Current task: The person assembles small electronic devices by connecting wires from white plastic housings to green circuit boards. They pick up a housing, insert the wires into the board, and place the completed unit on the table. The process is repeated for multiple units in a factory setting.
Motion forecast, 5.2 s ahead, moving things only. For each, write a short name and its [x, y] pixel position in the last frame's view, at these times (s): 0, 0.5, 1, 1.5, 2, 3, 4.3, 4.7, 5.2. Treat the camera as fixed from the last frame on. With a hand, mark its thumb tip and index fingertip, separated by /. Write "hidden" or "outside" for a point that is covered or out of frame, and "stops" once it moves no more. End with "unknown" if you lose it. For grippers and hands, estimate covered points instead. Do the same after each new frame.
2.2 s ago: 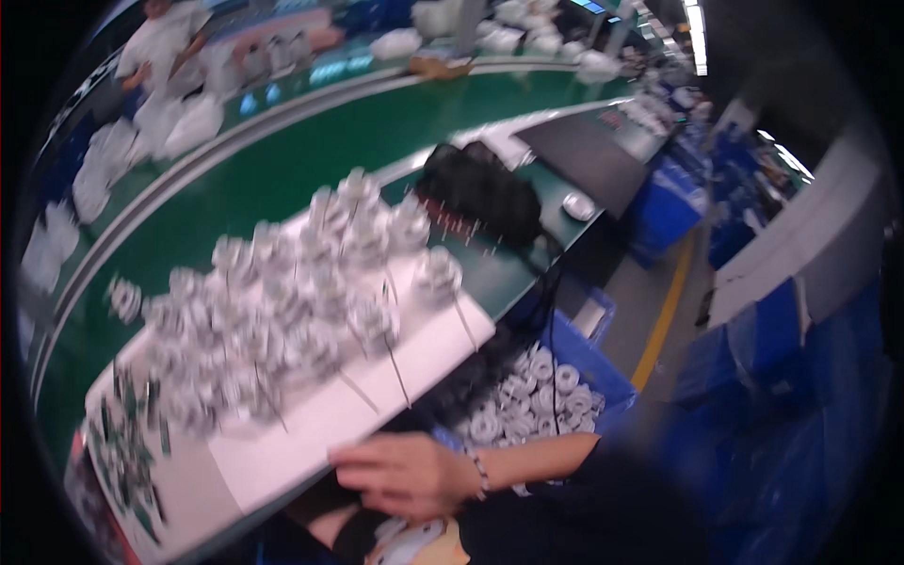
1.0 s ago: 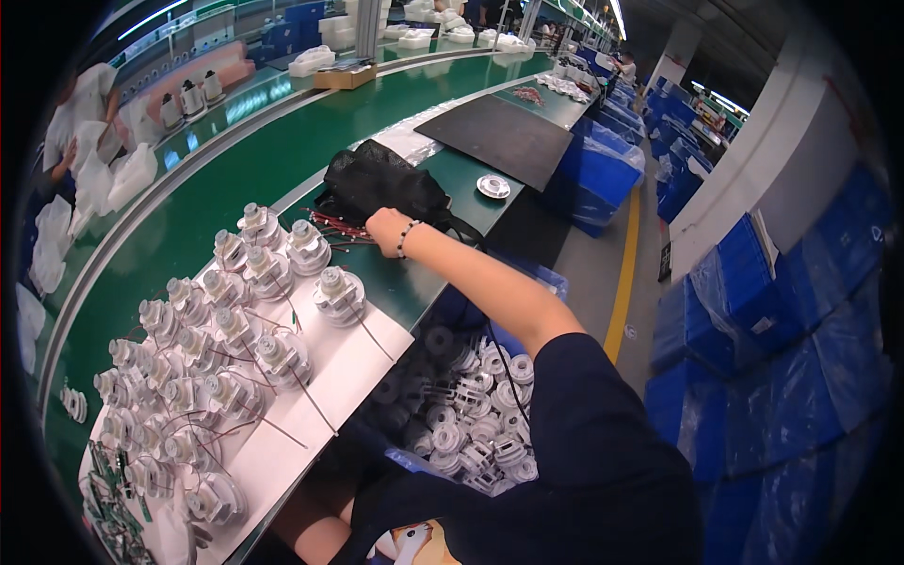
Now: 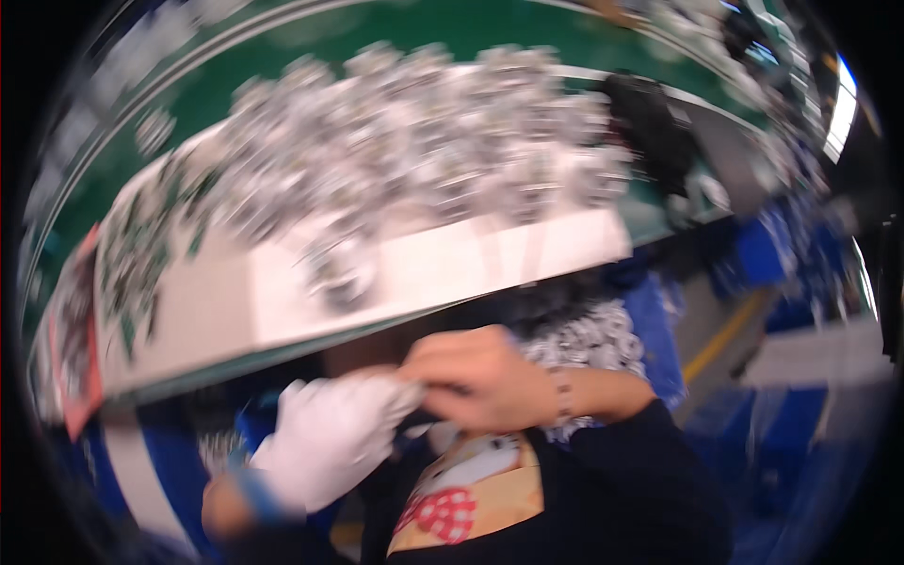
white plastic motor housing: [339, 268] [339, 268] [329, 285] [341, 285] [341, 282] [342, 268] [346, 282] stops
red and black wire: [508, 192] [381, 324] [380, 312] [384, 303] [386, 299] [395, 290] [436, 288] [437, 286] [384, 335]
green circuit board pair: hidden hidden hidden hidden hidden hidden [144, 333] [146, 318] [175, 322]
left hand: [388, 410]/[394, 398] [294, 327]/[281, 262] [345, 320]/[308, 257] [363, 320]/[326, 272] [356, 315]/[329, 266] [361, 305]/[330, 254] [142, 350]/[132, 349] [173, 332]/[162, 335] [196, 334]/[195, 346]
right hand: [418, 403]/[391, 384] [386, 332]/[383, 334] [380, 316]/[377, 308] [385, 308]/[381, 297] [385, 297]/[378, 291] [382, 288]/[377, 284] [459, 320]/[448, 316] [457, 323]/[451, 326] [381, 386]/[375, 386]

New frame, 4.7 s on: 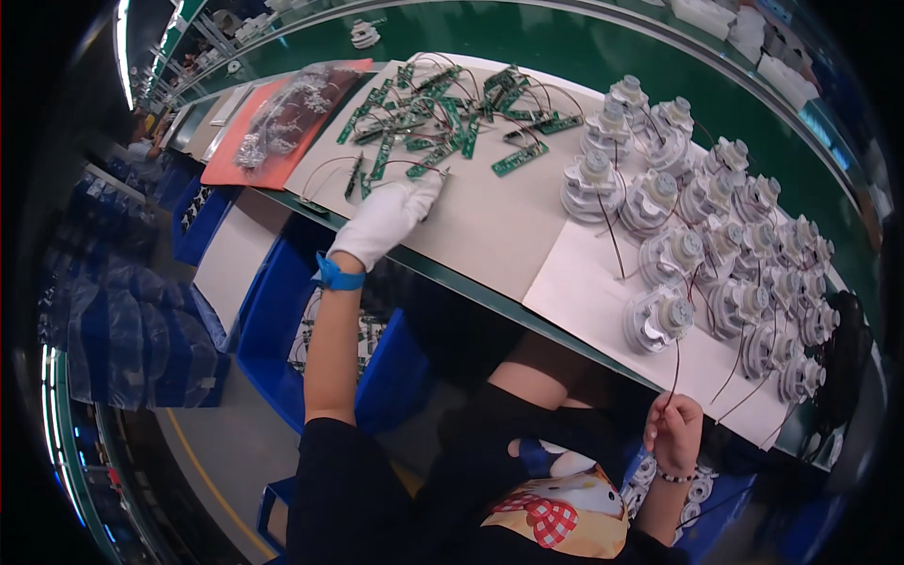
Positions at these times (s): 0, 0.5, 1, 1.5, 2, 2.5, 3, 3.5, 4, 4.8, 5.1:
red and black wire: [675, 374] [628, 378] [637, 379] [643, 366] [640, 371] [644, 369] [649, 400] [654, 403] [630, 386] hidden hidden
green circuit board pair: [428, 172] [477, 209] [567, 393] [578, 370] [578, 363] [586, 359] [603, 367] [610, 367] [585, 356] [610, 349] [612, 354]
left hand: [443, 205]/[422, 195] [481, 233]/[465, 238] [555, 404]/[545, 393] [559, 379]/[559, 379] [564, 374]/[563, 365] [574, 377]/[574, 366] [571, 374]/[572, 371] [571, 386]/[578, 378] [546, 374]/[545, 367] [572, 362]/[577, 354] [579, 376]/[578, 368]
right hand: [664, 411]/[657, 409] [591, 408]/[585, 404] [594, 395]/[600, 391] [594, 375]/[604, 371] [598, 376]/[606, 373] [604, 368]/[613, 364] [605, 387]/[605, 366] [607, 391]/[607, 370] [691, 297]/[704, 269] [650, 359]/[653, 358] [641, 363]/[644, 362]

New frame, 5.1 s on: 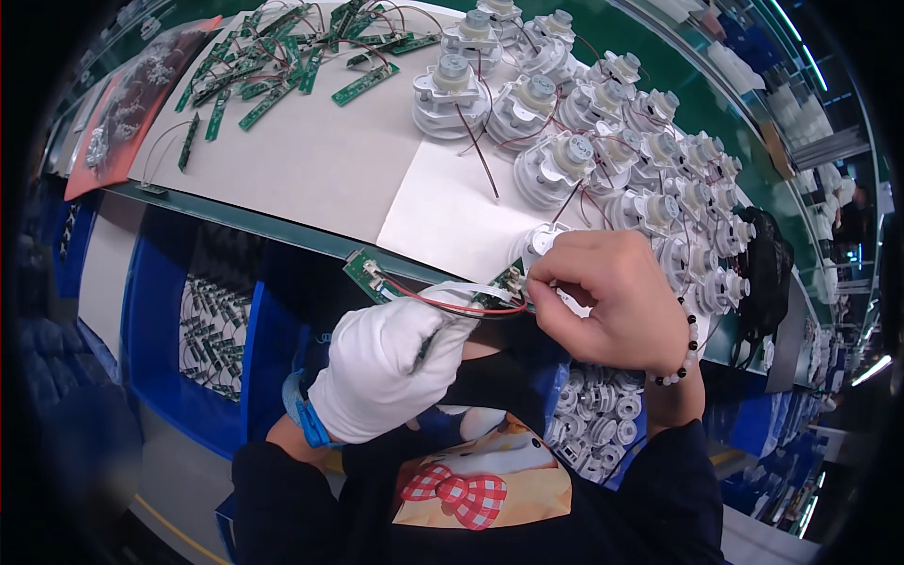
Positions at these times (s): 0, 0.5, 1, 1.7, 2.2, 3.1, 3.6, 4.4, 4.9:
white plastic motor housing: [540, 247] [540, 247] [540, 247] [540, 247] [540, 247] [532, 263] outside [630, 22] [630, 22]
white plastic motor housing: [451, 96] [451, 96] [451, 96] [451, 96] [451, 96] [451, 96] [451, 96] [461, 94] [480, 187]
green circuit board pair: [500, 287] [499, 286] [504, 282] [511, 284] [512, 298] [431, 226] outside outside outside
left hand: [464, 319]/[460, 310] [456, 320]/[459, 307] [463, 318]/[465, 304] [471, 340]/[471, 310] [467, 353]/[481, 323] [403, 229]/[401, 219] [299, 211]/[352, 185] [450, 116]/[460, 59] [467, 202]/[501, 139]
right hand: [540, 291]/[544, 289] [548, 286]/[546, 273] [550, 285]/[548, 278] [536, 290]/[545, 289] [538, 296]/[540, 294] [517, 304]/[545, 200] unknown

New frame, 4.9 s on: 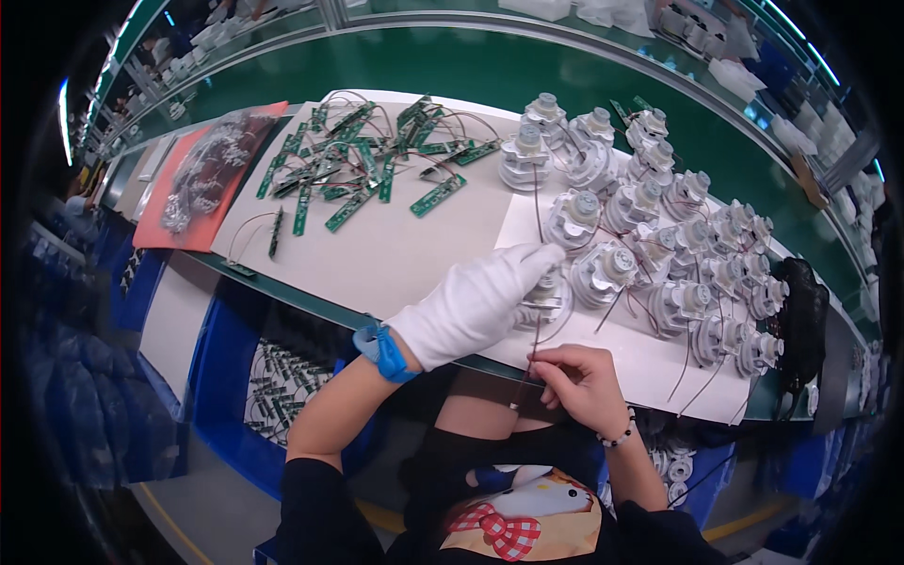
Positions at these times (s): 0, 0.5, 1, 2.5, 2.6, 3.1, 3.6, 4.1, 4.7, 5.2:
green circuit board pair: [438, 195] [436, 194] [473, 354] [492, 366] [493, 366] [504, 371] [507, 381] [465, 372] [482, 383] [499, 372]
left hand: [529, 308]/[555, 255] [435, 211]/[419, 207] [453, 371]/[451, 374] [471, 387]/[469, 388] [472, 388]/[471, 385] [473, 396]/[475, 384] [483, 402]/[484, 394] [443, 390]/[444, 382] [456, 375]/[455, 406] [474, 377]/[485, 383]
right hand: [537, 366]/[531, 361] [520, 393]/[508, 393] [506, 382]/[503, 376] [514, 367]/[513, 361] [514, 367]/[513, 363] [517, 382]/[509, 364] [521, 387]/[509, 378] [570, 282]/[572, 264] [576, 338]/[567, 329] [580, 322]/[577, 312]

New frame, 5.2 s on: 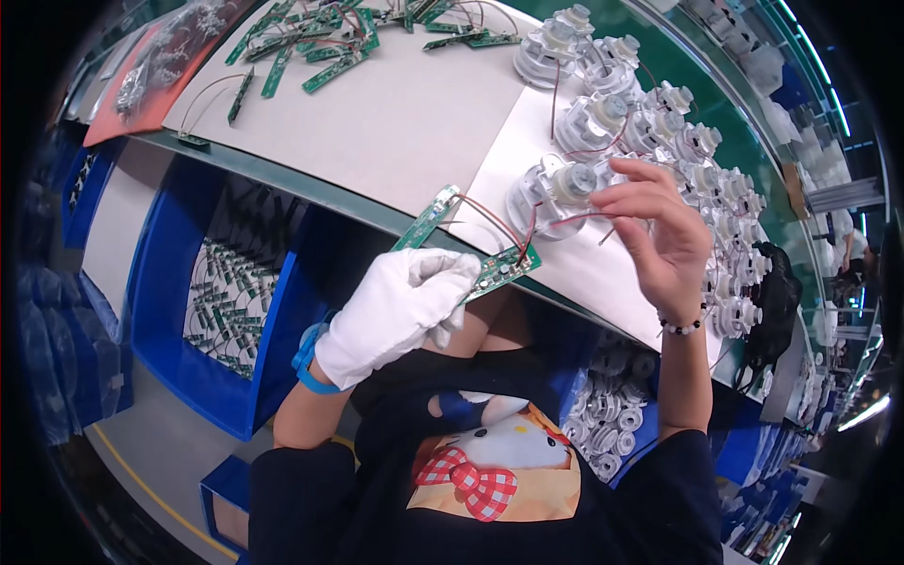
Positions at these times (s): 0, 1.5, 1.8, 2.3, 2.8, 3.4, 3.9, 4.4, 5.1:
white plastic motor housing: [554, 196] [554, 196] [554, 196] [554, 196] [554, 196] [562, 209] [568, 218] [592, 126] [613, 1]
green circuit board pair: [499, 270] [471, 258] [472, 256] [467, 259] [475, 263] [503, 248] [443, 180] [628, 5] [610, 5]
left hand: [471, 271]/[478, 282] [430, 288]/[428, 278] [427, 286]/[426, 276] [428, 288]/[434, 275] [443, 306]/[446, 269] [437, 276]/[440, 250] [409, 156]/[411, 154] [407, 176]/[415, 143] [291, 69]/[280, 62]
right hand: [604, 224]/[606, 210] [512, 243]/[504, 239] [519, 251]/[509, 244] [508, 260]/[504, 252] [506, 259]/[508, 252] [514, 260]/[509, 209] [557, 255]/[528, 173] outside outside

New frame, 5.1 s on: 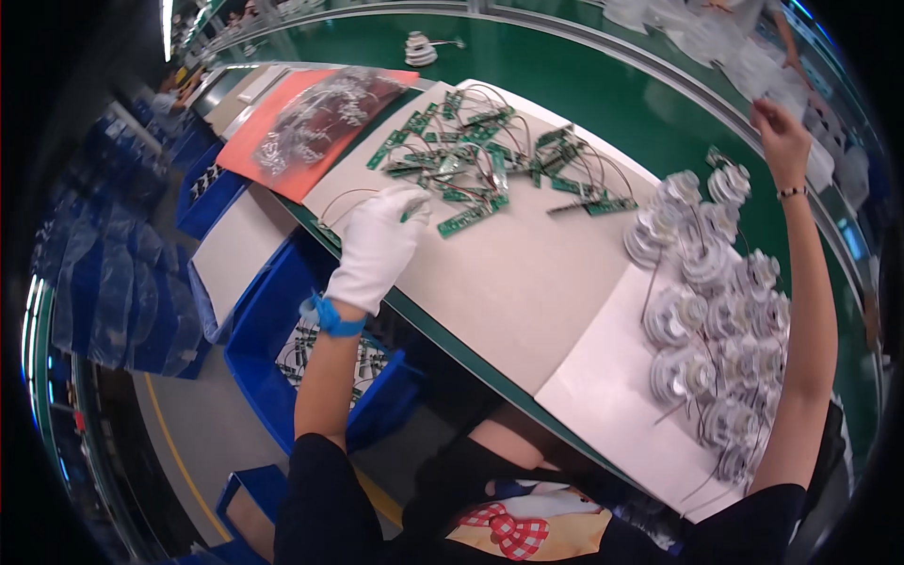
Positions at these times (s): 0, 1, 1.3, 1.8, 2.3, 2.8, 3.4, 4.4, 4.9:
white plastic motor housing: [682, 374] [672, 378] [659, 397] stops
green circuit board pair: [414, 208] [576, 366] [587, 382] [573, 395] [580, 383] [586, 438] [600, 445] [603, 453] [582, 434]
left hand: [430, 210]/[420, 196] [572, 376]/[567, 366] [582, 386]/[579, 375] [565, 392]/[571, 379] [577, 399]/[580, 386] [563, 449]/[568, 438] [575, 465]/[572, 454] [578, 468]/[588, 456] [560, 448]/[567, 437]
right hand: [753, 108]/[754, 103] [664, 385]/[716, 330] [651, 402]/[708, 352] [656, 440]/[661, 428] [627, 475]/[629, 476] [600, 454]/[604, 453] [605, 455]/[614, 462] [604, 469]/[604, 450] [634, 463]/[642, 446]

